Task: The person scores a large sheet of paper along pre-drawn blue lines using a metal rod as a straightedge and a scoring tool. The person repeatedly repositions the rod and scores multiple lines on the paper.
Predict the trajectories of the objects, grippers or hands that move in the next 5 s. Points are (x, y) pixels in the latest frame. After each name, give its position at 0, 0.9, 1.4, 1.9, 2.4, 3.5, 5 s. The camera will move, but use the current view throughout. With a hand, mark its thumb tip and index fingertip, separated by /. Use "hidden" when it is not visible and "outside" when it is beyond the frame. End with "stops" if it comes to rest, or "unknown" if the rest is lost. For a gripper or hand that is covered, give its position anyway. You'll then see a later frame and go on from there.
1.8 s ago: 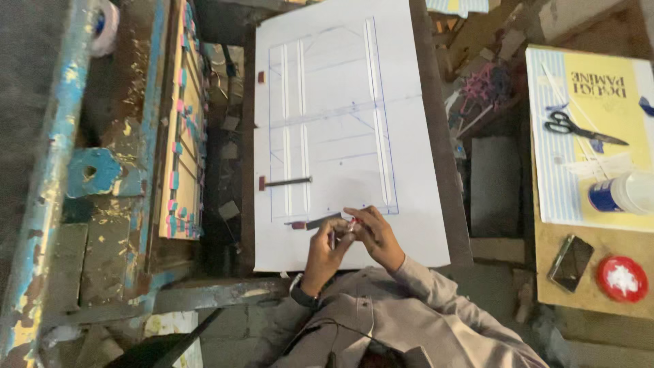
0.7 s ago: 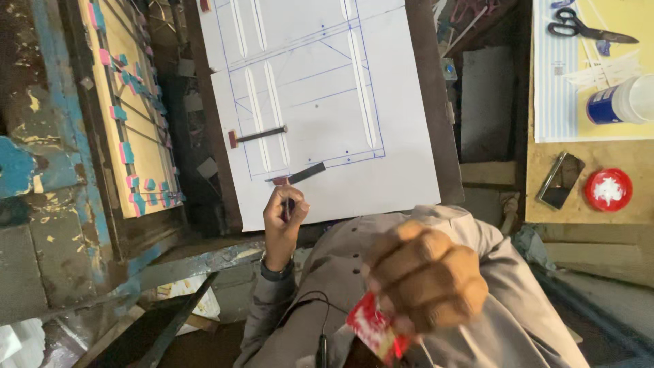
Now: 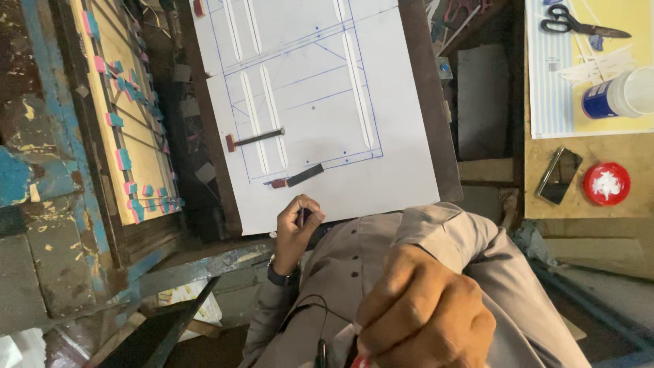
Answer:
red and gold foil sachet: (361, 362) (324, 201) (328, 196) (347, 157) (377, 137) (338, 169) (329, 186)
small purple and silver sachet: (302, 217) (296, 212) (301, 211) (303, 213) (305, 215) (293, 178) (307, 191)
left hand: (323, 212)/(316, 214) (315, 198)/(312, 194) (316, 196)/(310, 192) (325, 236)/(321, 237) (328, 207)/(318, 198) (302, 185)/(292, 169) (322, 177)/(316, 175)
right hand: outside (328, 200)/(326, 196) (332, 178)/(328, 179) (349, 151)/(353, 156) (399, 116)/(385, 110) (350, 156)/(342, 155) (332, 174)/(330, 174)

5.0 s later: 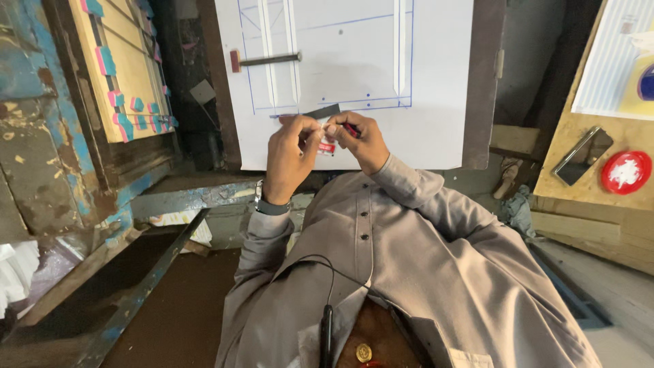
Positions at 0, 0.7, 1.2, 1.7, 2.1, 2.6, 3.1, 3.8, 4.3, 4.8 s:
red and gold foil sachet: (327, 141) (326, 143) (321, 139) (347, 122) (358, 123) (371, 124) (369, 117) (372, 119) stops
small purple and silver sachet: (302, 143) hidden hidden hidden hidden (337, 122) hidden hidden hidden hidden
left hand: (321, 129)/(316, 126) (317, 130)/(316, 129) (312, 131)/(306, 132) (318, 176)/(310, 174) (304, 195)/(329, 115) (360, 123)/(348, 108) (353, 113)/(345, 113) (350, 125)/(362, 114) stops
right hand: (332, 128)/(329, 128) (337, 129)/(327, 127) (331, 120)/(326, 119) (350, 101)/(346, 103) (375, 100)/(363, 103) (386, 106)/(379, 103) (378, 103)/(372, 97) (377, 107)/(372, 102) (377, 101)/(369, 100) (381, 99)/(372, 99)

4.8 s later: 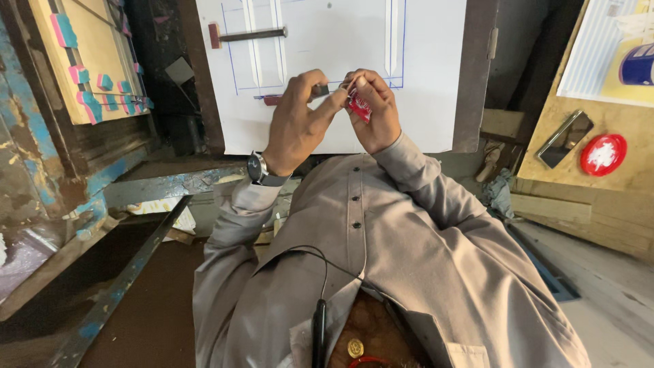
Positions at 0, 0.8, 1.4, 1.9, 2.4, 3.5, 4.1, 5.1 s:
red and gold foil sachet: (357, 103) (354, 104) (349, 107) (351, 106) (350, 102) (340, 108) (340, 99) (332, 99)
left hand: (329, 104)/(338, 92) (329, 102)/(337, 96) (329, 103)/(332, 90) (340, 121)/(341, 107) (341, 118)/(333, 106) (338, 112)/(330, 76) (341, 115)/(336, 95) (332, 113)/(352, 85)
right hand: (362, 80)/(353, 80) (356, 79)/(347, 82) (352, 87)/(345, 85) (349, 84)/(345, 87) (348, 82)/(343, 87) (351, 78)/(326, 89) (344, 76)/(336, 71) (342, 80)/(327, 79)

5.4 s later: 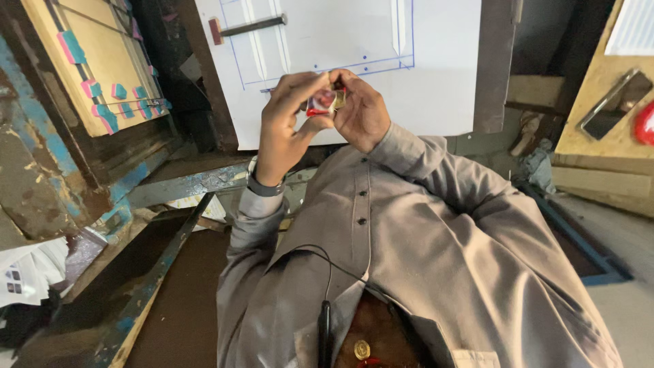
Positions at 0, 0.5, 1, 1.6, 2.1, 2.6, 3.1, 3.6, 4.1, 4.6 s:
red and gold foil sachet: (337, 101) (349, 103) (312, 117) (312, 119) hidden hidden hidden hidden (326, 101) (321, 120)
small purple and silver sachet: (320, 102) (289, 193) hidden hidden hidden hidden hidden hidden hidden hidden
left hand: (335, 126)/(326, 75) (288, 207)/(301, 171) (328, 136)/(298, 121) (299, 110)/(293, 109) (313, 93)/(306, 80) (348, 102)/(341, 96) (350, 70)/(345, 67) (354, 97)/(351, 91) (312, 68)/(328, 86) (304, 93)/(322, 109)
right hand: (348, 77)/(334, 81) (354, 75)/(345, 84) (326, 90)/(316, 102) (320, 81)/(304, 90) (328, 60)/(284, 45) (367, 42)/(327, 24) (379, 37)/(336, 21) (379, 55)/(341, 36) (331, 92)/(308, 62) (321, 128)/(303, 111)

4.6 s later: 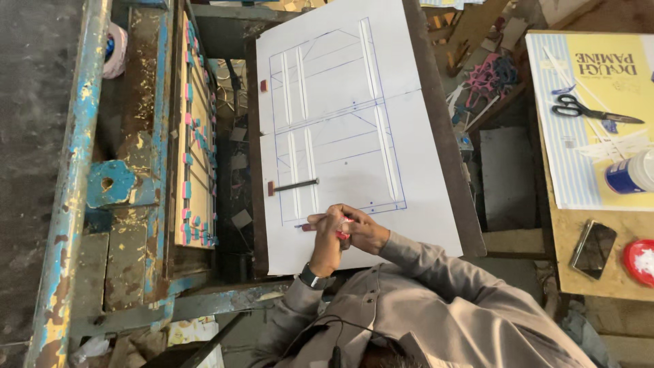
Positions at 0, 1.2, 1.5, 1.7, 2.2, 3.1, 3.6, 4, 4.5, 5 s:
red and gold foil sachet: (344, 228) (331, 231) (330, 228) (341, 235) hidden hidden (336, 209) (329, 202) (343, 167) (327, 198)
left hand: (332, 212)/(345, 223) (331, 219)/(342, 225) (324, 216)/(337, 234) (341, 229)/(342, 218) (349, 222)/(350, 221) (354, 203)/(354, 200) (330, 199)/(324, 202) (312, 193)/(306, 195) (325, 207)/(306, 189) (323, 203)/(325, 196)
right hand: (345, 228)/(332, 218) (336, 228)/(321, 224) (337, 228)/(322, 225) (332, 215)/(324, 219) (350, 207)/(330, 211) (372, 173)/(341, 172) (341, 202)/(335, 198) (340, 196)/(336, 194) (351, 168)/(348, 165) (336, 202)/(337, 196)

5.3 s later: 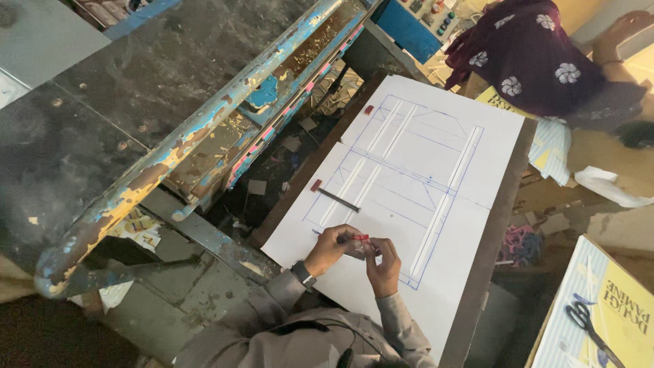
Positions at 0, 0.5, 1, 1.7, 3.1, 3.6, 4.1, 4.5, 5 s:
red and gold foil sachet: (363, 244) (366, 245) (362, 241) (389, 249) hidden hidden outside (417, 181) hidden
left hand: (360, 244)/(362, 238) (355, 235)/(362, 238) (353, 234)/(367, 239) (378, 233)/(397, 241) unknown
right hand: (367, 245)/(369, 243) (369, 247)/(375, 242) (370, 255)/(367, 250) (424, 271)/(437, 260) unknown

